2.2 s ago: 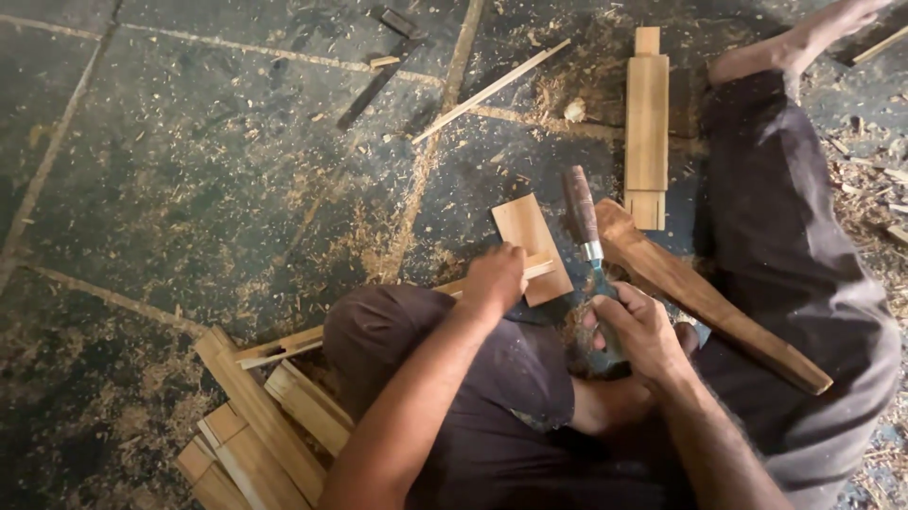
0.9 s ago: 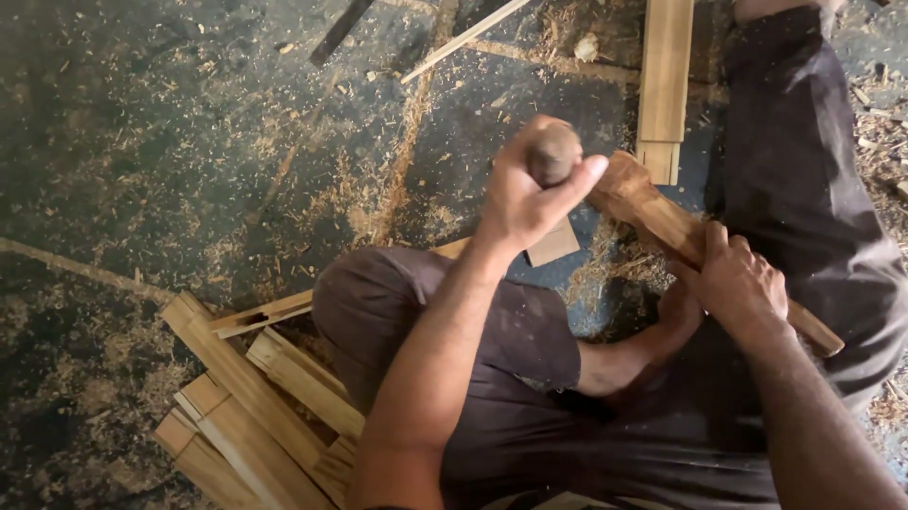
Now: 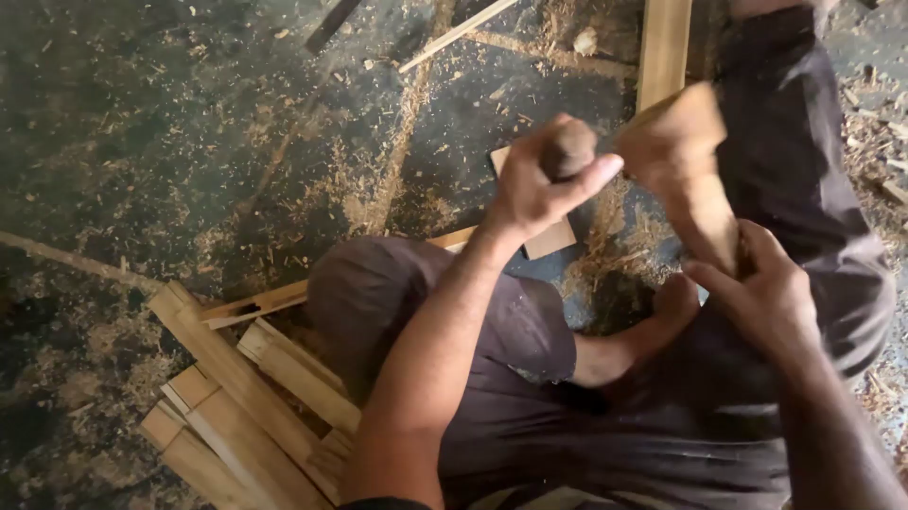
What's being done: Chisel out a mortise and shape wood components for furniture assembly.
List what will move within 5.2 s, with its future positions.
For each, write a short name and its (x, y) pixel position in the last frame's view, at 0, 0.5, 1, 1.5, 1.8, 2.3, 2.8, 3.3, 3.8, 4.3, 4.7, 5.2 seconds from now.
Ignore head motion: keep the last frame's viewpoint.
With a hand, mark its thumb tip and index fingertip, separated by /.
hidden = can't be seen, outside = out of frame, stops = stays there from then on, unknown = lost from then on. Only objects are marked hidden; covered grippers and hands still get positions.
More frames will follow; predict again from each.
chisel with wooden handle: (563, 157) (530, 165) (566, 163) (555, 159) (542, 172) (548, 164) (489, 167) (506, 157) (567, 169) (570, 155) (573, 143) (570, 144)
club-shaped wooden mallet: (702, 205) (869, 267) (830, 270) (847, 267) (655, 139) (650, 161) (814, 171) (875, 147) (668, 140) (626, 140) (720, 117) (701, 123)
left hand: (609, 172)/(573, 180) (582, 183)/(553, 185) (603, 181)/(586, 168) (592, 180)/(579, 166) (587, 187)/(579, 169) (583, 182)/(569, 155) (526, 157)/(514, 165) (554, 161)/(535, 172) (611, 181)/(599, 172) (613, 163)/(596, 167) (605, 166)/(595, 148) (605, 165)/(589, 147)
right hand: (693, 269)/(732, 228) (846, 259)/(847, 237) (662, 267)/(697, 173) (687, 256)/(733, 195) (671, 256)/(731, 156) (664, 277)/(726, 168) (733, 309)/(818, 211) (763, 311)/(804, 259) (696, 265)/(761, 160) (669, 270)/(731, 151) (669, 253)/(724, 154) (682, 253)/(744, 176)

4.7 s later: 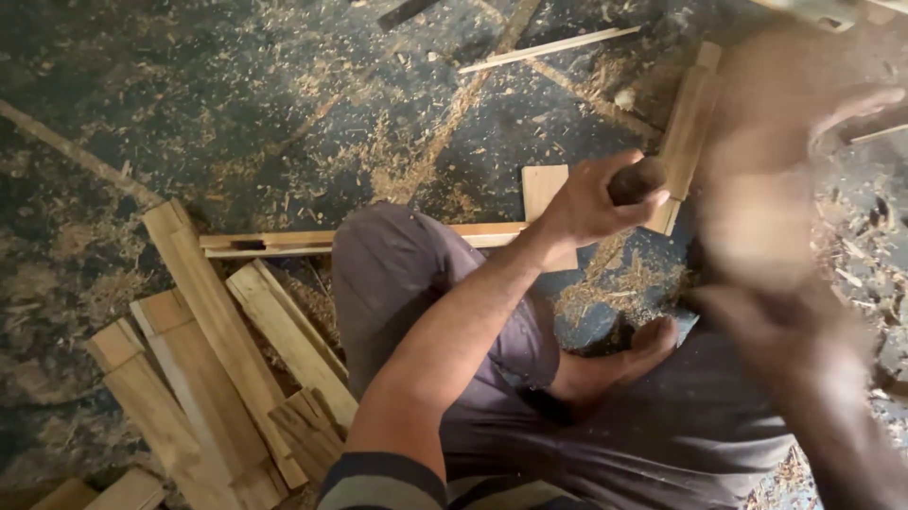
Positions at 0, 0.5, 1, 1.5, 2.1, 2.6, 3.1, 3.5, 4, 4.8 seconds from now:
chisel with wooden handle: (631, 184) (630, 184) (551, 164) (556, 171) (579, 175) (643, 190) (652, 191) (639, 178) (653, 187) (652, 183)
club-shaped wooden mallet: (759, 198) (740, 199) (805, 243) (786, 267) (834, 259) (694, 211) (802, 215) (851, 220) (876, 327) (872, 361)
left hand: (655, 211)/(648, 194) (657, 209)/(645, 191) (591, 163)/(577, 170) (590, 167)/(581, 169) (619, 180)/(587, 193) (685, 201)/(666, 193) (676, 212)/(663, 198) (682, 188)/(656, 183) (688, 208)/(672, 196) (679, 201)/(664, 188)
right hand: (690, 297)/(750, 229) (699, 300)/(761, 251) (732, 361)/(785, 298) (725, 378)/(794, 308) (748, 381)/(778, 328) (735, 333)/(765, 308) (709, 313)/(768, 251) (787, 333)/(810, 295) (873, 332)/(853, 330) (798, 342)/(787, 332)

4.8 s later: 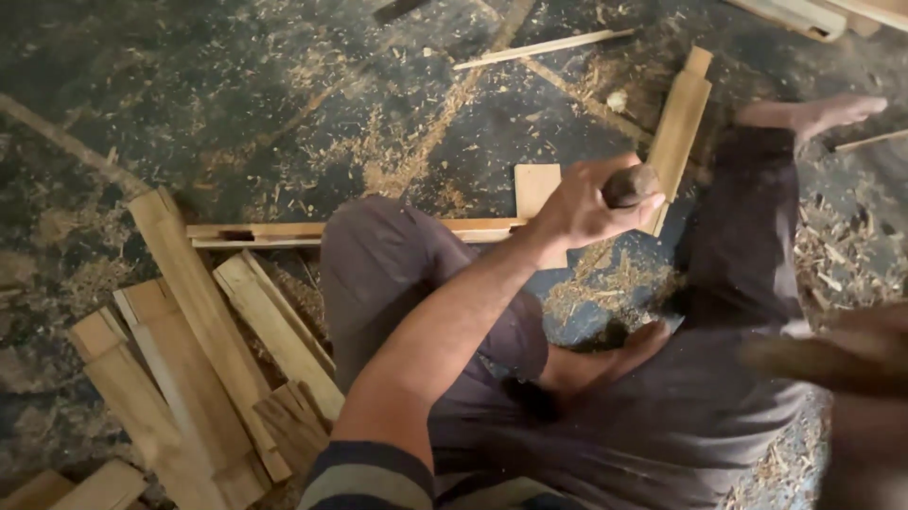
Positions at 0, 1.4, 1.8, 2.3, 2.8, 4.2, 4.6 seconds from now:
chisel with wooden handle: (626, 188) (574, 137) (553, 147) (584, 173) (556, 175) (552, 174) (554, 184)
club-shaped wooden mallet: (844, 357) (835, 239) (847, 266) (850, 331) (684, 218) (773, 239) (820, 235)
left hand: (652, 206)/(638, 193) (608, 153)/(592, 117) (596, 139)/(573, 129) (619, 181)/(601, 159) (594, 186)/(575, 178) (591, 180)/(576, 169) (594, 190)/(575, 193)
right hand: (774, 340)/(763, 331) (747, 354)/(763, 332) (769, 373)/(771, 361) (796, 390)/(771, 375) (678, 346)/(735, 273) (716, 373)/(777, 302) (745, 375)/(770, 309)

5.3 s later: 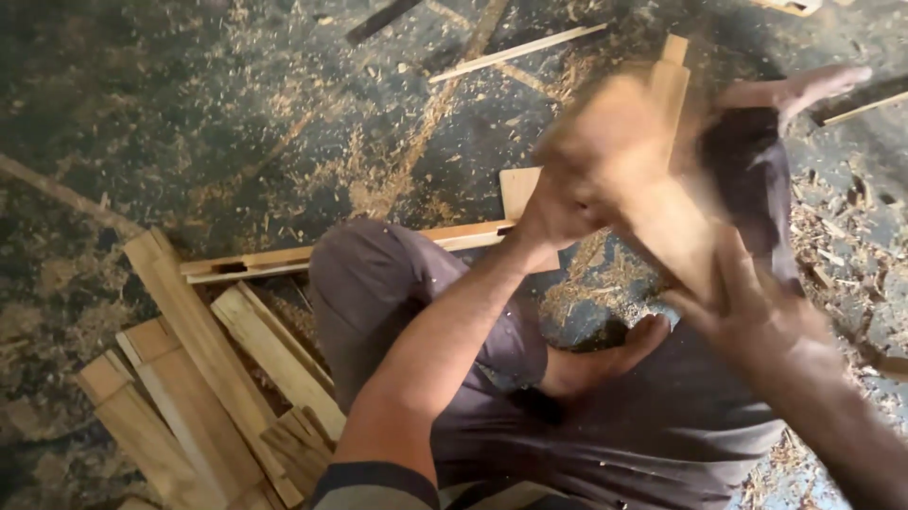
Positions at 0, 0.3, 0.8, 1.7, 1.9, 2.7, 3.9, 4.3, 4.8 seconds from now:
chisel with wooden handle: (535, 168) (533, 164) (592, 240) (571, 258) (543, 208) (543, 217) (527, 227) (520, 220) (512, 211)
club-shaped wooden mallet: (650, 198) (680, 243) (674, 310) (674, 310) (674, 310) (689, 233) (664, 232) (613, 256) (661, 237)
left hand: (623, 202)/(611, 195) (573, 164)/(541, 178) (610, 191)/(609, 201) (545, 234)/(535, 206) (579, 207)/(566, 212) (581, 218)/(561, 214) (557, 226)/(548, 218) (590, 259)/(576, 202) (546, 252)/(535, 221)
right hand: (668, 304)/(726, 232) (668, 321)/(696, 293) (578, 302)/(586, 274) (572, 285)/(572, 275) (560, 274)/(572, 245) (677, 317)/(734, 239) (678, 329)/(726, 240) (654, 338)/(676, 248) (681, 335)/(740, 247)

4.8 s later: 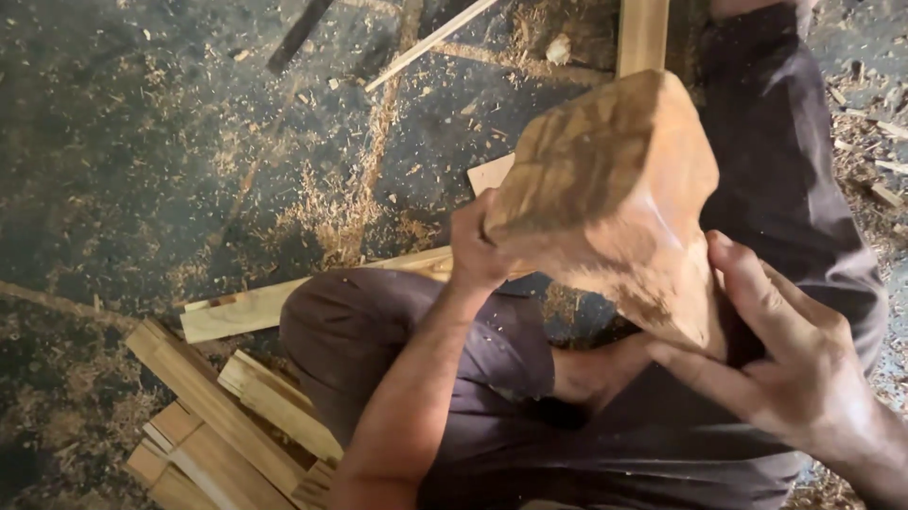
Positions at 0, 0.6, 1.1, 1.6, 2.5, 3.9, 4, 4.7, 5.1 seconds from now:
chisel with wooden handle: (472, 213) (459, 203) (484, 218) (574, 256) (581, 243) (538, 230) hidden hidden hidden
club-shaped wooden mallet: (631, 234) (633, 230) (621, 213) (682, 280) stops
long grooved wooden rail with mortises: (274, 303) (274, 303) (274, 303) (274, 303) (259, 344) (276, 322) stops
left hand: (531, 240)/(515, 206) (497, 190)/(487, 196) (509, 181)/(491, 203) (558, 232)/(559, 202) (481, 258)/(459, 232) (575, 241)/(555, 228) (566, 228)/(560, 214) (496, 231)/(514, 203) (548, 234)/(537, 185)
right hand: (663, 355)/(725, 244) (659, 344)/(706, 235) (639, 297)/(671, 205) (566, 309)/(563, 274) (590, 268)/(576, 275) (577, 239)/(579, 204) (487, 290)/(491, 237) (406, 270)/(488, 244) (416, 225)/(478, 216)

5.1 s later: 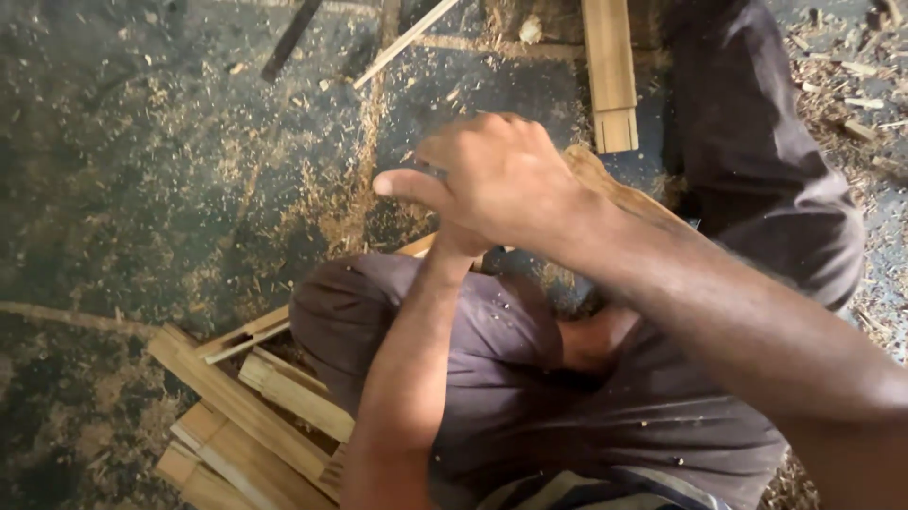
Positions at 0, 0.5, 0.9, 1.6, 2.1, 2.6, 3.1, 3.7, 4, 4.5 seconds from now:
chisel with wooden handle: hidden hidden (463, 193) hidden hidden (458, 196) (466, 213) (456, 182) (451, 168) hidden
left hand: (529, 203)/(513, 157) (549, 205)/(525, 157) (510, 202)/(505, 168) (541, 224)/(537, 180) (550, 214)/(523, 178) (500, 197)/(483, 174) (501, 206)/(490, 198) (505, 174)/(487, 159) (479, 161)/(459, 141) (488, 195)/(480, 180)
right hand: (395, 194)/(455, 183) (374, 238)/(427, 162) (431, 144)/(452, 130) (420, 174)/(474, 172) (413, 219)/(469, 180) (567, 140)/(566, 126) (567, 157)/(555, 136) (415, 225)/(474, 189) (490, 141)/(497, 131) (513, 203)/(498, 165)

